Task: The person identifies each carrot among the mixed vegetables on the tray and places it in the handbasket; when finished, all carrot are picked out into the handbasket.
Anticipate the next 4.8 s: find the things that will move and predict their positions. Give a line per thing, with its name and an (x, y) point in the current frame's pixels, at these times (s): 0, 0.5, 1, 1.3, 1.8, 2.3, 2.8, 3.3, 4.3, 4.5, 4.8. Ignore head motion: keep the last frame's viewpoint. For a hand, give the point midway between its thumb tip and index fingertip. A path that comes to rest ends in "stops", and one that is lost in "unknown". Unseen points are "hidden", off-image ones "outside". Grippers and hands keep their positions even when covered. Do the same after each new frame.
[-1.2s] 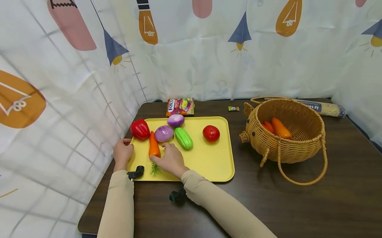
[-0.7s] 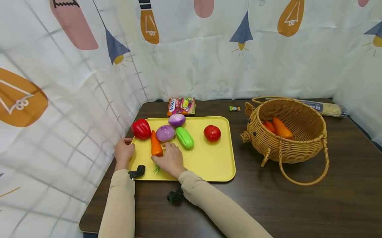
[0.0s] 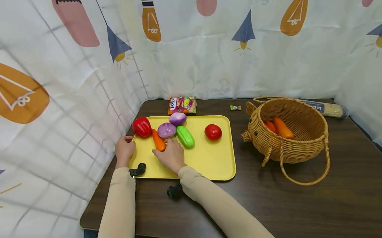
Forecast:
orange toy carrot with green leaves: (159, 142) (161, 142) (168, 143) (169, 138) (180, 131) (190, 124) (202, 116) (214, 109) (256, 95) (264, 95) (275, 96)
right hand: (152, 147) (156, 147) (165, 144) (167, 140) (179, 133) (191, 126) (205, 117) (217, 110) (263, 96) (272, 95) (283, 96)

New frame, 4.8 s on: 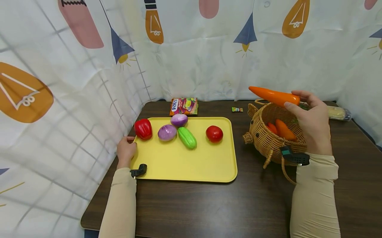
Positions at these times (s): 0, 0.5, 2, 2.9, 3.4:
orange toy carrot with green leaves: (276, 97) (288, 99) (298, 115) (282, 127) (282, 127)
right hand: (285, 98) (297, 99) (302, 111) (287, 105) (269, 104)

